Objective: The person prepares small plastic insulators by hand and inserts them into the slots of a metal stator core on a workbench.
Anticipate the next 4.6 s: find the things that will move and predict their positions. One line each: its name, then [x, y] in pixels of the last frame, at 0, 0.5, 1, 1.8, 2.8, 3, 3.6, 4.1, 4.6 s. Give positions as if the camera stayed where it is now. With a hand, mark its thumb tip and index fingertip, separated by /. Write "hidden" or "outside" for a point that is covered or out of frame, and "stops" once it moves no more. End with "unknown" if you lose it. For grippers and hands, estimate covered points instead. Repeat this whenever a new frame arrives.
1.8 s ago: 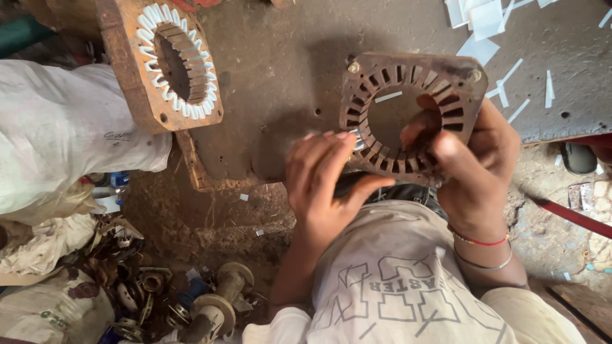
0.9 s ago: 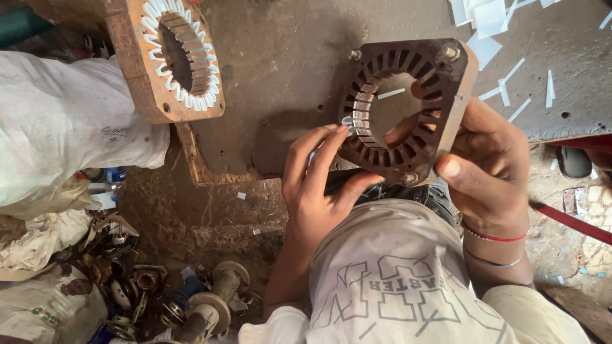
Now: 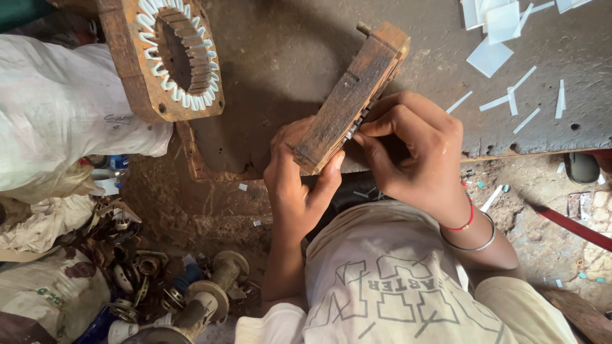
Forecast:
rusty metal stator core: [352, 97] [362, 106] [362, 101] [362, 101] [364, 107] [368, 108] [365, 112] [362, 90] [341, 88]
white plastic insulator: [490, 57] [490, 57] [441, 143] [402, 221] [364, 156] hidden hidden hidden hidden
left hand: [339, 152]/[319, 131] [343, 157]/[325, 128] [316, 205]/[308, 197] [395, 224]/[392, 210] [315, 151]/[329, 96] [313, 163]/[329, 91] [308, 172]/[332, 91] [338, 138]/[333, 140] [311, 99]/[309, 95]
right hand: [364, 136]/[375, 132] [461, 112]/[458, 98] [425, 163]/[444, 153] [409, 205]/[405, 200] [379, 148]/[378, 143] [383, 142]/[375, 135] [376, 129]/[403, 133] [471, 98]/[465, 91] [520, 88]/[526, 67]

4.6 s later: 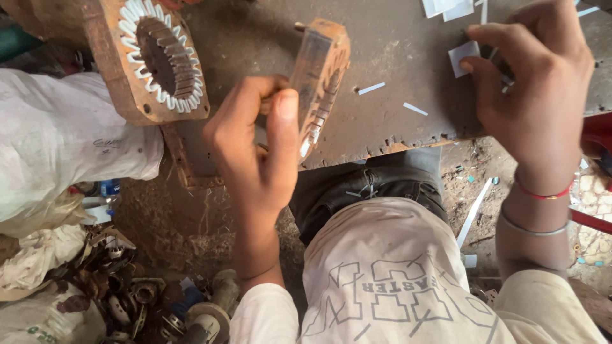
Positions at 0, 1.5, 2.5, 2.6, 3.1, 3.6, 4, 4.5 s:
white plastic insulator: [464, 59] [353, 121] hidden hidden hidden hidden hidden hidden
white plastic insulator: hidden hidden hidden hidden hidden [446, 36] [453, 38] [471, 44]
left hand: [289, 98]/[288, 96] [288, 199]/[279, 183] [299, 79]/[314, 64] [301, 80]/[315, 65] [297, 78]/[305, 64] [224, 129]/[219, 113] [264, 181]/[260, 167] [282, 186]/[281, 172]
right hand: [487, 77]/[489, 57] [369, 129]/[372, 120] [347, 85]/[370, 81] [345, 85]/[364, 79] [474, 52]/[453, 31] [459, 54]/[469, 32] [464, 62]/[483, 42] [492, 65]/[512, 55]

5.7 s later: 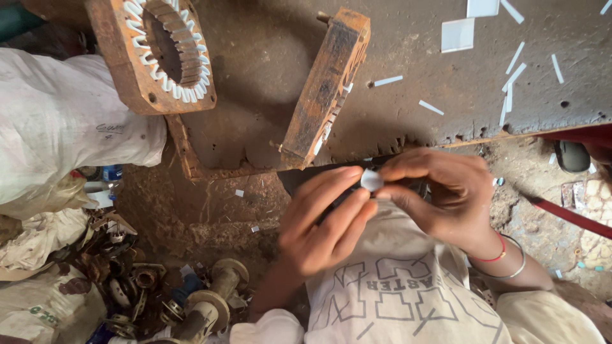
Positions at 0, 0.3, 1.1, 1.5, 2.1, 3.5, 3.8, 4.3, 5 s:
rusty metal stator core: [326, 88] [326, 88] [319, 113] [326, 112] [330, 100] [329, 86] stops
white plastic insulator: [371, 180] [361, 172] [330, 148] hidden hidden hidden hidden hidden hidden
white plastic insulator: [457, 34] [457, 34] [457, 34] [457, 34] [457, 34] [457, 34] [464, 38] [440, 36] [440, 36]
white plastic insulator: [483, 7] [483, 7] [483, 7] [483, 7] [483, 7] [504, 27] [490, 121] [430, 171] [407, 182]
left hand: [373, 210]/[358, 196] [358, 85]/[339, 20] [288, 185]/[294, 126] [290, 189]/[298, 132] [313, 143]/[318, 81] [400, 187]/[412, 166] [476, 147]/[471, 76] [409, 178]/[417, 163] [395, 196]/[404, 190]
right hand: [380, 189]/[388, 172] [364, 140]/[365, 129] [336, 143]/[355, 132] [336, 136]/[355, 132] [399, 109]/[403, 115] [514, 76]/[507, 45] [494, 141]/[502, 126] [442, 171]/[445, 161] [427, 184]/[424, 184]

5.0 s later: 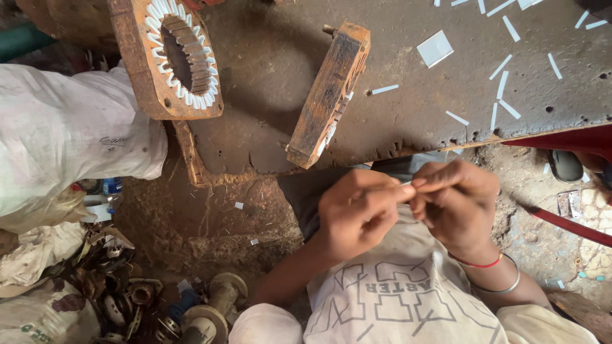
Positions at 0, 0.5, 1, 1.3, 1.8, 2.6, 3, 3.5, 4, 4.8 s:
rusty metal stator core: [329, 96] [329, 96] [330, 92] [338, 88] [339, 90] [325, 93] [325, 93] [325, 93] [325, 93] [356, 88]
white plastic insulator: [435, 49] [435, 49] [435, 49] [435, 49] [425, 44] [423, 119] [412, 173] [396, 185] [393, 167] hidden
white plastic insulator: [406, 184] [377, 180] [343, 82] [348, 84] hidden hidden hidden hidden hidden hidden
left hand: [395, 198]/[404, 192] [379, 198]/[367, 189] [315, 65]/[324, 51] [319, 70]/[332, 59] [324, 68]/[331, 54] [348, 183]/[347, 176] [388, 185]/[388, 172] [389, 204]/[393, 191] [289, 175]/[273, 141] [315, 120]/[323, 73]
right hand: [426, 187]/[423, 186] [390, 185]/[394, 166] [373, 89]/[359, 85] [368, 77]/[391, 69] [432, 69]/[420, 54] [414, 158]/[425, 130] [426, 166]/[430, 159] [415, 185]/[412, 181] [394, 180]/[408, 160] [366, 121]/[365, 118]

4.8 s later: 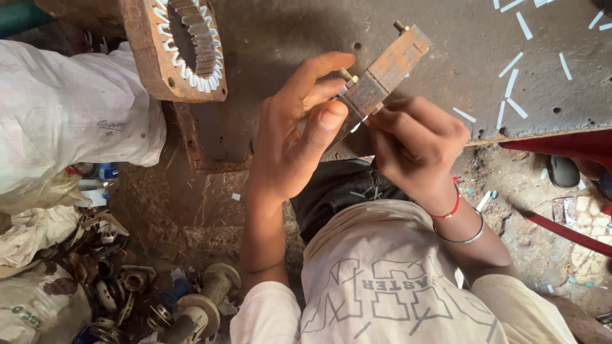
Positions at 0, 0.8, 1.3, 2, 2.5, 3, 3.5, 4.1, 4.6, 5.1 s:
rusty metal stator core: [378, 81] [385, 85] [387, 77] [394, 87] [376, 92] [376, 92] [376, 92] [371, 88] [375, 92] [364, 92]
white plastic insulator: hidden hidden hidden [495, 40] [444, 130] [394, 180] hidden hidden hidden hidden
white plastic insulator: hidden hidden hidden [564, 15] [564, 15] [564, 15] [564, 15] [564, 15] [564, 15] [535, 27]
left hand: [338, 111]/[342, 66] [353, 120]/[351, 75] [364, 89]/[352, 109] [380, 94]/[365, 90] [289, 150]/[274, 138] [384, 181]/[389, 169] [383, 195]/[372, 187] [342, 172]/[327, 90] [363, 159]/[325, 95] [365, 109]/[326, 92]
right hand: [381, 117]/[381, 113] [394, 109]/[408, 115] [470, 90]/[473, 85] [493, 96]/[492, 59] [440, 144]/[440, 143] [410, 178]/[411, 172] [390, 194]/[393, 176] [373, 129]/[371, 121] [375, 114]/[395, 119] [526, 90]/[539, 52]

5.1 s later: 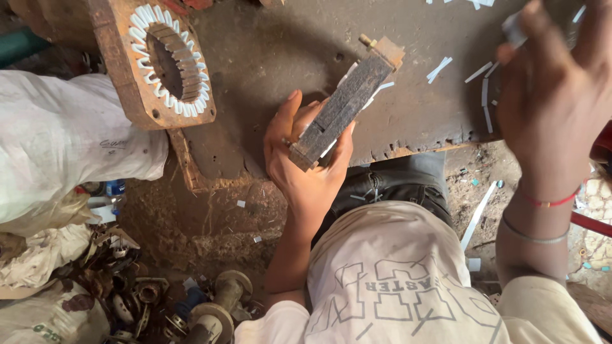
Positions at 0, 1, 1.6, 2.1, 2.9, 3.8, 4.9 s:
rusty metal stator core: [346, 103] [358, 105] stops
white plastic insulator: [514, 29] [398, 180] [379, 189] hidden hidden hidden hidden
white plastic insulator: hidden hidden hidden hidden hidden [421, 153] [369, 150]
left hand: [351, 118]/[308, 105] [378, 184]/[387, 174] [380, 203]/[367, 190] [292, 87]/[304, 81] [330, 90]/[338, 81] [334, 191]/[331, 182] [337, 201]/[325, 177]
right hand: [514, 90]/[523, 51] [399, 186]/[404, 175] [383, 196]/[386, 178] [379, 119]/[375, 118] [394, 110]/[406, 115] [429, 161]/[421, 155] [371, 160]/[380, 147]

